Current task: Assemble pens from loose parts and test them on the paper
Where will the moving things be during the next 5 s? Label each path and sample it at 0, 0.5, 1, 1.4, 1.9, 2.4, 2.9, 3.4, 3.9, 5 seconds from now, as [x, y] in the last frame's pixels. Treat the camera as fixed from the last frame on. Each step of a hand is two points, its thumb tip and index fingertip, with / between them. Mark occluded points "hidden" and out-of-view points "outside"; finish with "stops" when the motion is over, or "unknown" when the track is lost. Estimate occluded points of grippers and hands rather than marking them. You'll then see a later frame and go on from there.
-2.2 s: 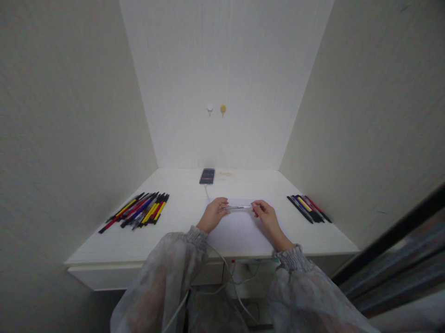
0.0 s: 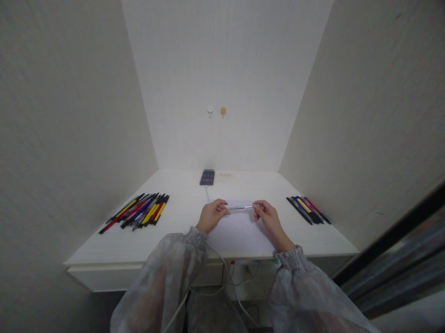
clear grey pen: [241, 208] [242, 207] [242, 207] [242, 209] [244, 208] [263, 192] [260, 199] [261, 199] [260, 197] [254, 195]
left hand: [228, 212]/[227, 205] [229, 213]/[227, 206] [230, 214]/[228, 206] [231, 217]/[230, 207] [235, 220]/[234, 208] [223, 207]/[222, 202] [221, 209]/[221, 207] [221, 211]/[222, 211] [227, 217]/[226, 212] [230, 217]/[229, 210]
right hand: [254, 206]/[253, 205] [255, 206]/[256, 200] [258, 206]/[255, 202] [257, 203]/[256, 208] [255, 204]/[254, 201] [283, 177]/[274, 184] [273, 187]/[270, 189] [276, 187]/[269, 188] [279, 184]/[270, 189] [246, 194]/[249, 201]

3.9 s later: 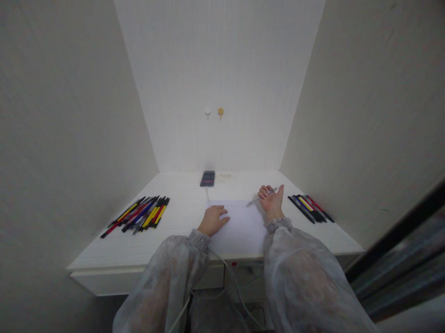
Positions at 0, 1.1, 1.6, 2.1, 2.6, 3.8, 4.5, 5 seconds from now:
clear grey pen: [262, 197] [256, 195] [253, 197] [253, 196] [260, 194] [265, 194] [260, 193] [286, 205]
right hand: [281, 184]/[271, 189] [247, 194]/[251, 201] [247, 197]/[247, 202] [247, 196]/[248, 202] [251, 192]/[249, 198] [283, 188]/[266, 186] [262, 184]/[258, 188] [285, 205]/[285, 204]

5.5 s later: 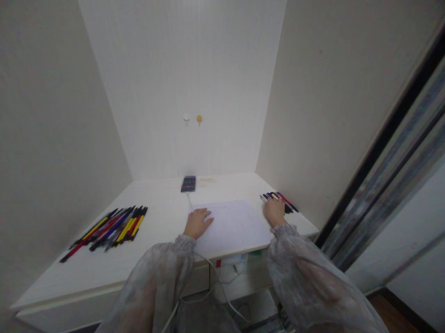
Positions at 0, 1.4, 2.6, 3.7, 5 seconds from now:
yellow pen barrel: [138, 224] [138, 224] [145, 216] [220, 201] [221, 193]
black pen grip section: [132, 238] [132, 238] hidden hidden [211, 208]
left hand: [213, 218]/[211, 212] [208, 218]/[206, 212] [141, 222]/[142, 225] [210, 202]/[209, 206] [211, 213]/[210, 220]
right hand: [269, 203]/[269, 203] [226, 208]/[225, 208] [229, 206]/[227, 207] [217, 199]/[213, 198] [215, 202]/[215, 203]

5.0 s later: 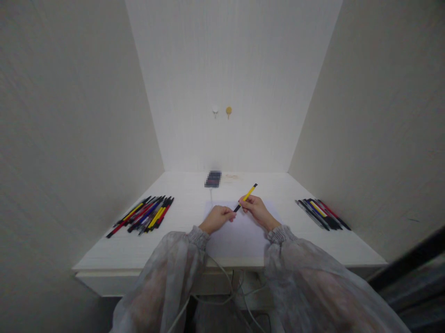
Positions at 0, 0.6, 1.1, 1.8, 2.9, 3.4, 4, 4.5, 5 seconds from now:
left hand: [235, 214]/[233, 221] [232, 211]/[234, 219] [233, 212]/[234, 218] [237, 219]/[234, 212] stops
right hand: [240, 202]/[240, 203] [244, 198]/[247, 193] [246, 194]/[248, 193] [244, 197]/[245, 196] [244, 202]/[249, 190] [246, 196]/[249, 190] [246, 200]/[249, 188] [247, 200]/[249, 188] [256, 195]/[261, 186]

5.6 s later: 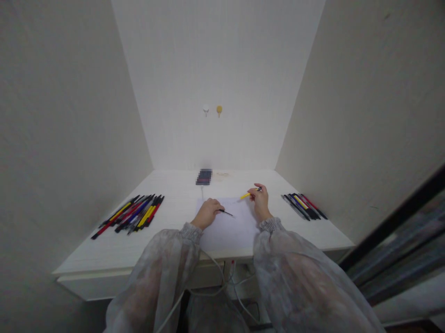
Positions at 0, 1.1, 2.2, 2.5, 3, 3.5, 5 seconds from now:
yellow pen barrel: [249, 194] [241, 197] [241, 207] [240, 207] [240, 205] [231, 205] [238, 209]
left hand: [222, 211]/[226, 211] [226, 215]/[228, 215] [226, 214]/[227, 215] [225, 214]/[227, 215] [226, 211]/[229, 210] [234, 218]/[238, 207] [232, 218]/[237, 212]
right hand: [251, 191]/[256, 186] [242, 194]/[246, 195] [244, 200]/[243, 201] [247, 210]/[247, 210] [245, 210]/[242, 206] [236, 211]/[234, 209] [247, 218]/[247, 220]

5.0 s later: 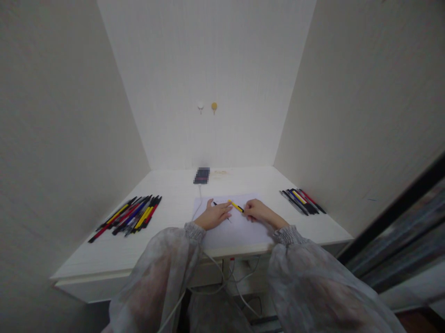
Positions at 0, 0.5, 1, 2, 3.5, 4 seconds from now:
yellow pen barrel: [236, 206] [238, 209] [239, 207] [238, 217] [240, 203] [240, 203]
left hand: [231, 215]/[236, 209] [232, 216]/[237, 206] [233, 216]/[237, 206] [233, 216]/[239, 207] [223, 208]/[225, 206] [217, 205]/[220, 202]
right hand: [246, 215]/[246, 217] [245, 215]/[248, 218] [242, 215]/[246, 216] [243, 221]/[247, 228] [232, 212]/[231, 214] [242, 214]/[241, 216]

